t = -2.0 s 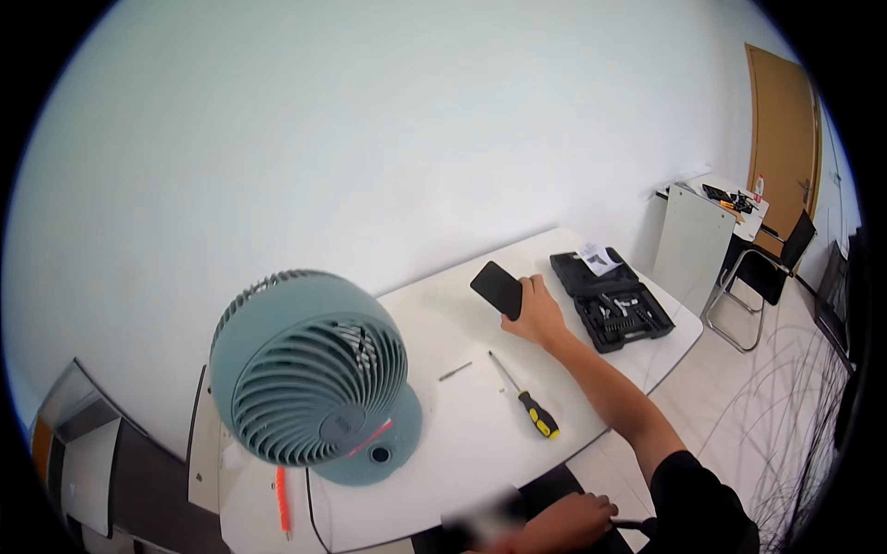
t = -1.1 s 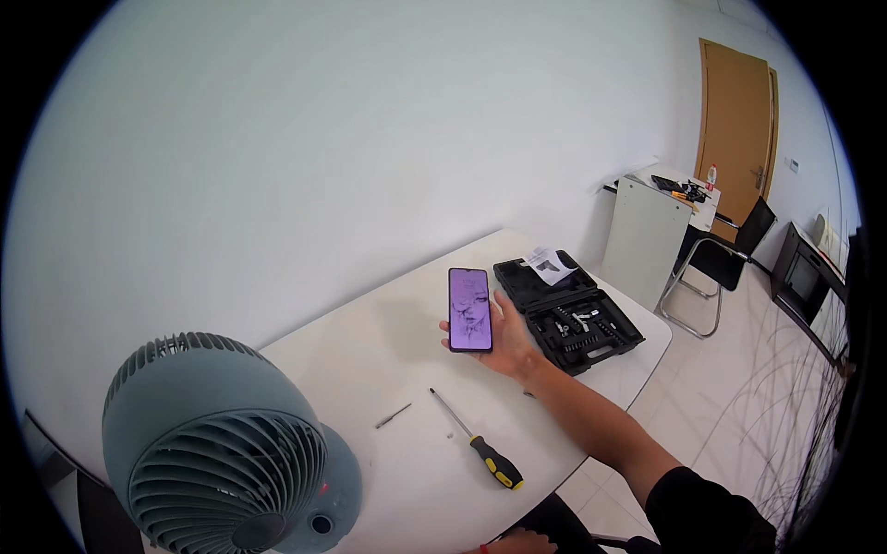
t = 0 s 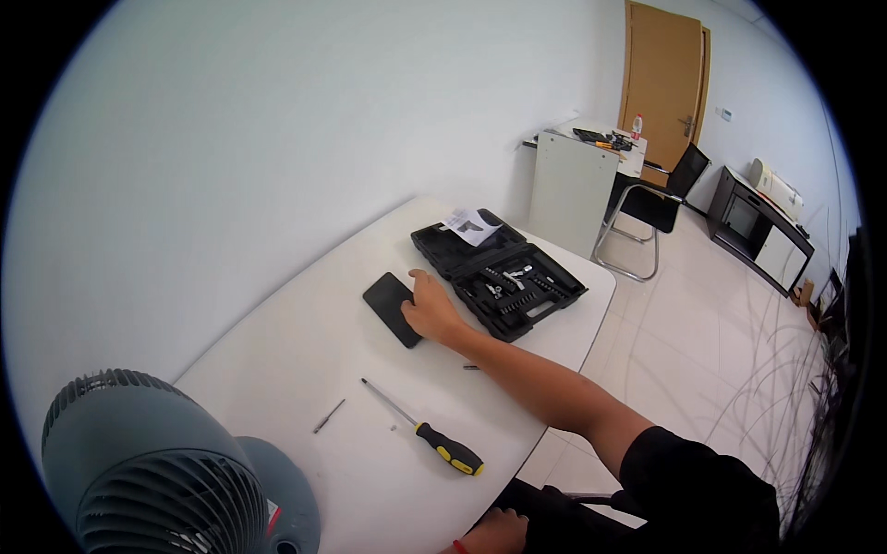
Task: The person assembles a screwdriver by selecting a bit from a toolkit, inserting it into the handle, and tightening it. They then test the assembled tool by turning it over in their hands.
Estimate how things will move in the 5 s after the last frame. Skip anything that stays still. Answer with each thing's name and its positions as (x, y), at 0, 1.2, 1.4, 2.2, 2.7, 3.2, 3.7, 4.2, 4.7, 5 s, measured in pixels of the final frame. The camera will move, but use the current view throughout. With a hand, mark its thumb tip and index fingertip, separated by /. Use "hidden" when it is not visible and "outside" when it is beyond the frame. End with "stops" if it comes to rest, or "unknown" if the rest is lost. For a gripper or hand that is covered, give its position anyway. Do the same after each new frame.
long thin screwdriver bit: (330, 415) (330, 415) (330, 415) (330, 415) (330, 415) (331, 407) (332, 396) (333, 383) (337, 399) (337, 402)
small silver socket: hidden (511, 269) (512, 269) (512, 254) (415, 267) (321, 405) (296, 406) (314, 406) (318, 419) (320, 417)
left hand: (517, 539)/(511, 529) (522, 539)/(515, 530) (522, 538)/(515, 529) (523, 537)/(516, 528) (523, 465)/(522, 462) (329, 419)/(319, 405) (298, 414)/(296, 401) (318, 414)/(313, 396) (326, 418)/(321, 405) (326, 419)/(321, 407)
right hand: (414, 301)/(419, 272) (520, 273)/(517, 268) (522, 274)/(516, 270) (516, 250)/(523, 251) (426, 268)/(424, 272) (338, 407)/(328, 402) (345, 412)/(337, 407) (349, 379)/(335, 377) (353, 392)/(339, 393) (355, 394)/(341, 395)

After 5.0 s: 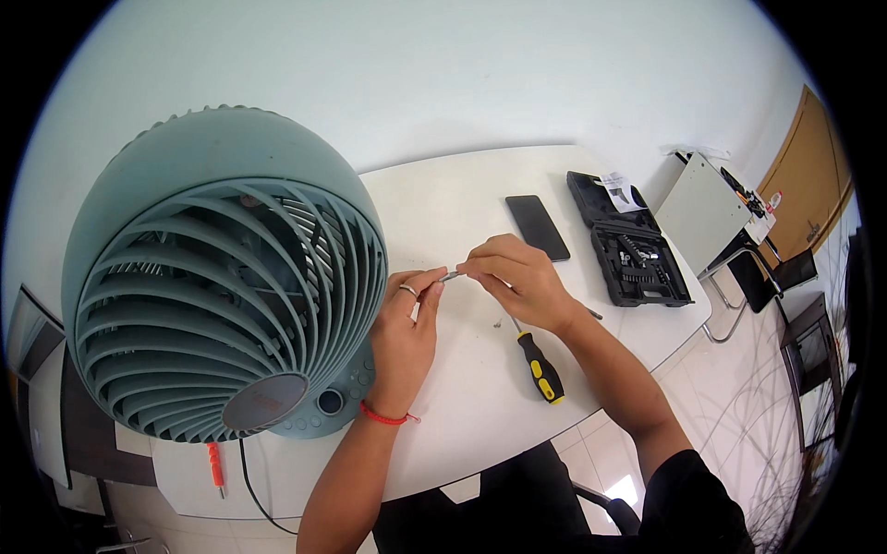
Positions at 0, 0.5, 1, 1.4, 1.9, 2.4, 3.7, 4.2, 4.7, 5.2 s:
long thin screwdriver bit: (467, 271) (478, 272) (477, 270) (480, 263) (479, 272) (482, 284) (490, 289) (491, 297) (501, 265) (482, 291)
small silver socket: (435, 281) (437, 284) (443, 281) (444, 279) (442, 278) (450, 287) (457, 300) (465, 305) (434, 273) (420, 278)
left hand: (440, 286)/(442, 272) (445, 287)/(443, 272) (444, 287)/(440, 275) (442, 285)/(436, 272) (439, 286)/(438, 272) (445, 289)/(449, 282) (441, 285)/(462, 313) (450, 288)/(473, 314) (421, 275)/(446, 265) (412, 273)/(422, 265)
right hand: (478, 276)/(467, 269) (476, 275)/(469, 262) (485, 273)/(483, 268) (490, 266)/(488, 262) (490, 277)/(489, 275) (487, 290)/(489, 288) (484, 299)/(496, 296) (484, 305)/(486, 290) (506, 284)/(506, 272) (493, 300)/(488, 294)

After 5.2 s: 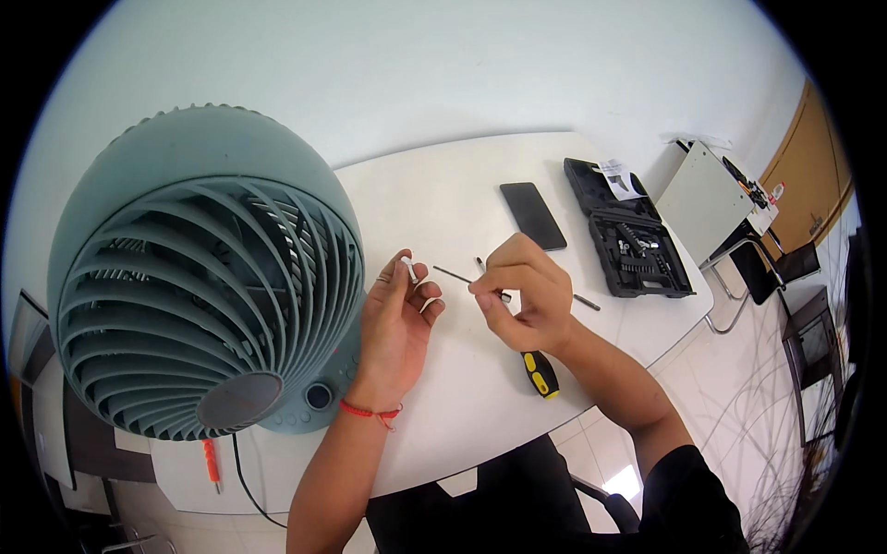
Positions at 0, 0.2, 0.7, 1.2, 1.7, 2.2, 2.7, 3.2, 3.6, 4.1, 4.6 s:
long thin screwdriver bit: (471, 283) (469, 295) (487, 210) (657, 188) hidden hidden hidden hidden hidden hidden hidden
small silver socket: (409, 269) (414, 268) (431, 284) (462, 315) (448, 305) (452, 307) (452, 312) (453, 316) (454, 317) (449, 312) (448, 314)
left hand: (400, 264)/(411, 256) (399, 264)/(408, 258) (422, 277)/(425, 266) (460, 323)/(463, 310) (446, 313)/(446, 302) (439, 317)/(441, 307) (439, 322)/(442, 307) (441, 323)/(443, 315) (442, 322)/(442, 319) (437, 320)/(438, 313) (437, 324)/(437, 311)
right hand: (483, 291)/(477, 285) (480, 304)/(473, 299) (501, 220)/(500, 212) (651, 189)/(648, 187) (623, 236)/(621, 234) (631, 245)/(634, 239) (629, 253)/(631, 247) (633, 241)/(635, 242) (644, 238)/(644, 234) (641, 246)/(640, 241) (641, 217)/(637, 222)

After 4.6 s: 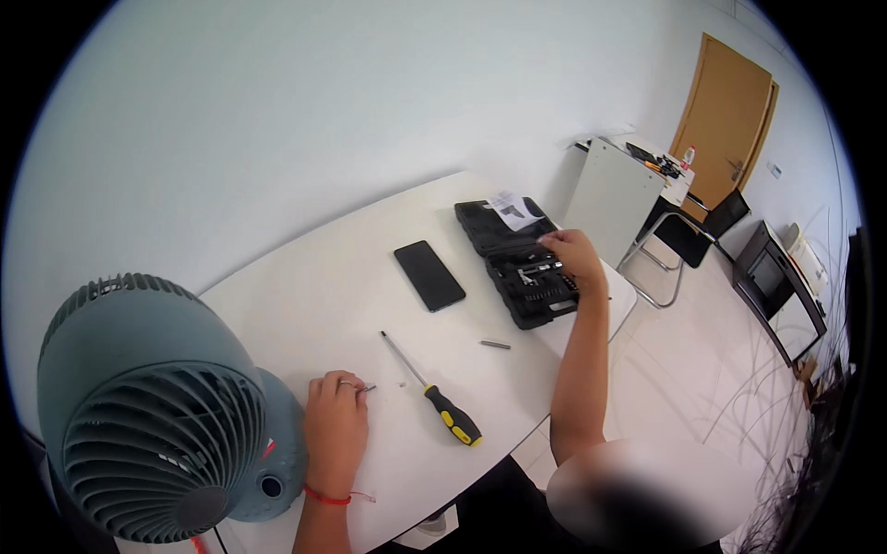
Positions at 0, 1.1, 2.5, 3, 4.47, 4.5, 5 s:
long thin screwdriver bit: hidden (435, 341) (389, 358) stops
small silver socket: (369, 388) (356, 362) (369, 368) stops
left hand: (361, 399)/(359, 388) (344, 367)/(353, 349) (372, 381)/(360, 364) (373, 379)/(354, 365) (373, 378)/(354, 366) (374, 378)/(355, 366) (376, 378)/(367, 369)
right hand: (542, 241)/(540, 246) (420, 313)/(416, 352) (390, 367)/(376, 357) (407, 367)/(405, 344) (391, 355)/(399, 366) stops

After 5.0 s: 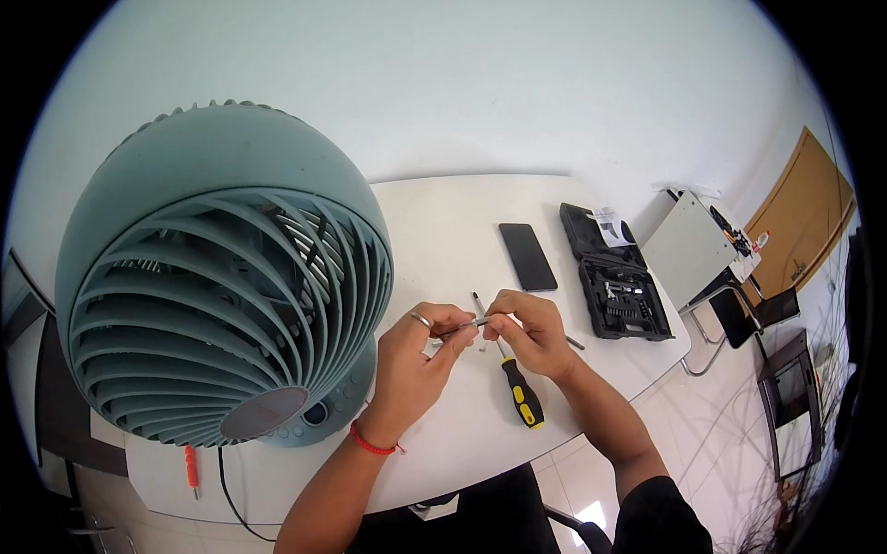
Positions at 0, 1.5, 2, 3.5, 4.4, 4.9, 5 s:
long thin screwdriver bit: (492, 320) (498, 331) (498, 332) (511, 342) (530, 310) (510, 320) (511, 335)
small silver socket: (468, 325) (473, 333) (478, 334) (485, 343) (449, 322) (445, 311) (446, 314)
left hand: (470, 331)/(465, 319) (457, 321)/(480, 328) (463, 324)/(483, 331) (462, 333)/(490, 334) (436, 323)/(453, 315) (436, 317)/(441, 303) (436, 315)/(443, 304)
right hand: (492, 319)/(490, 325) (494, 317)/(527, 339) (496, 321)/(526, 340) (493, 349)/(501, 331) (544, 307)/(542, 294) (519, 329)/(527, 313) (516, 341)/(526, 329)

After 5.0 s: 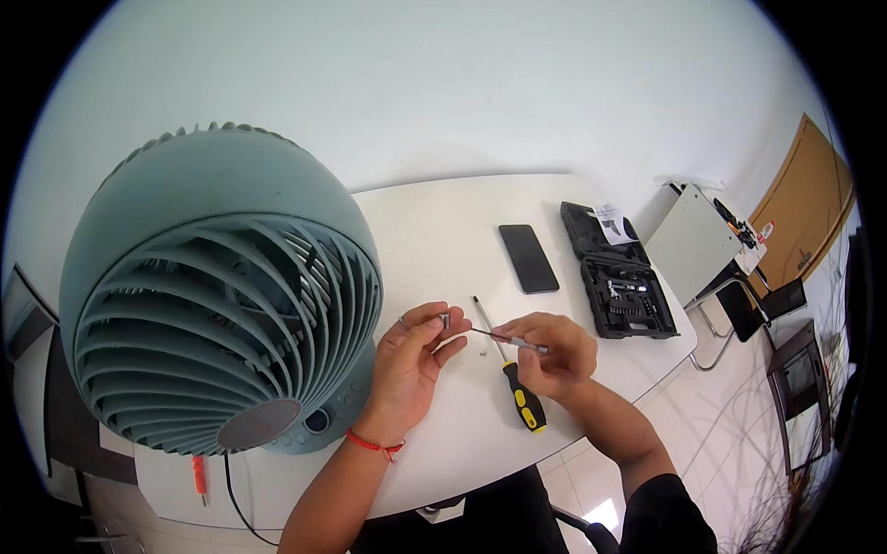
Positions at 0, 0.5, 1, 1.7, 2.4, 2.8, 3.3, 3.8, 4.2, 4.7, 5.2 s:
long thin screwdriver bit: (509, 339) (489, 338) (476, 331) (465, 330) (463, 324) (482, 326) (517, 358) (481, 331) (490, 332) (494, 331) (473, 318)
small silver socket: (443, 320) (447, 321) (464, 326) (466, 331) (467, 328) (449, 319) (437, 317) (450, 317) (456, 320) (459, 323) (454, 316)
left hand: (433, 321)/(440, 309) (432, 318)/(441, 320) (449, 323)/(453, 305) (451, 327)/(457, 329) (457, 331)/(457, 325) (435, 318)/(448, 314) (424, 315)/(436, 309) (435, 318)/(443, 311) (443, 321)/(451, 314) (444, 321)/(453, 317) (446, 323)/(445, 316)
right hand: (514, 345)/(523, 333) (501, 347)/(507, 335) (486, 340)/(492, 325) (479, 345)/(486, 334) (473, 343)/(488, 342) (495, 330)/(501, 321) (520, 348)/(516, 345) (475, 339)/(468, 314) (477, 335)/(475, 316) (475, 335)/(479, 321) (473, 323)/(469, 313)

